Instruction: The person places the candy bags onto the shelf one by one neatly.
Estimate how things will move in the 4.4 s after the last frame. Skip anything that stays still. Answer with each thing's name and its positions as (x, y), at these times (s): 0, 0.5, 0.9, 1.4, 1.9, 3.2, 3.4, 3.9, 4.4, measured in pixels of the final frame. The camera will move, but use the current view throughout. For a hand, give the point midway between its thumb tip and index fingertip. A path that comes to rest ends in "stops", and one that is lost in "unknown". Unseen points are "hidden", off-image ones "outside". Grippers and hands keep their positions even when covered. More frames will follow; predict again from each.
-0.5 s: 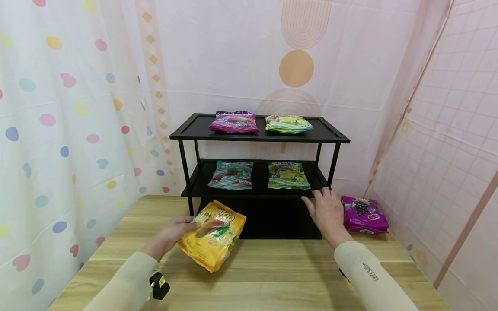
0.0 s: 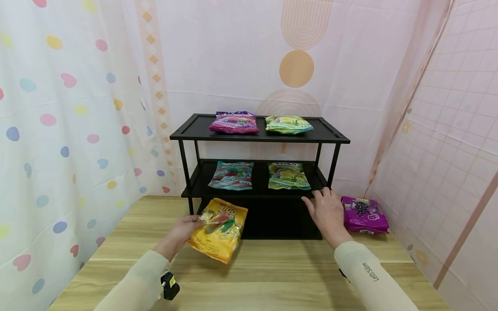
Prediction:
yellow mango candy bag: (220, 228) (223, 226) (221, 226) (222, 226) (223, 226) (223, 223) (225, 221) stops
left hand: (195, 220) (196, 221) (192, 221) (193, 217) (207, 227) (209, 237) (210, 235) (217, 240) (219, 243)

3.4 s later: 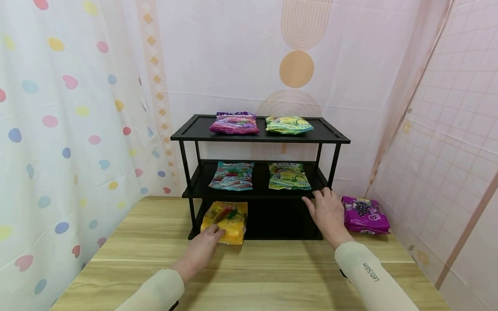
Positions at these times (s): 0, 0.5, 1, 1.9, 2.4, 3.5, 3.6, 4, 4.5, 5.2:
left hand: (210, 236) (217, 240) (220, 244) stops

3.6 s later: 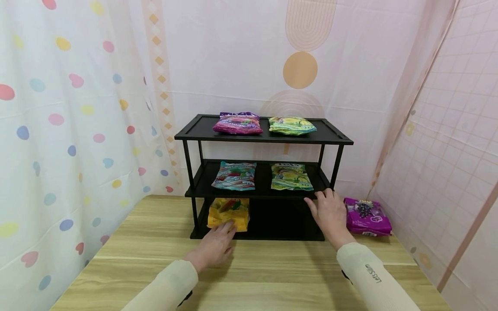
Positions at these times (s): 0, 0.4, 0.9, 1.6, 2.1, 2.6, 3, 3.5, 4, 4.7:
left hand: (225, 237) (225, 239) (226, 241) (224, 241) (219, 235) (213, 221) (208, 212) (202, 199) stops

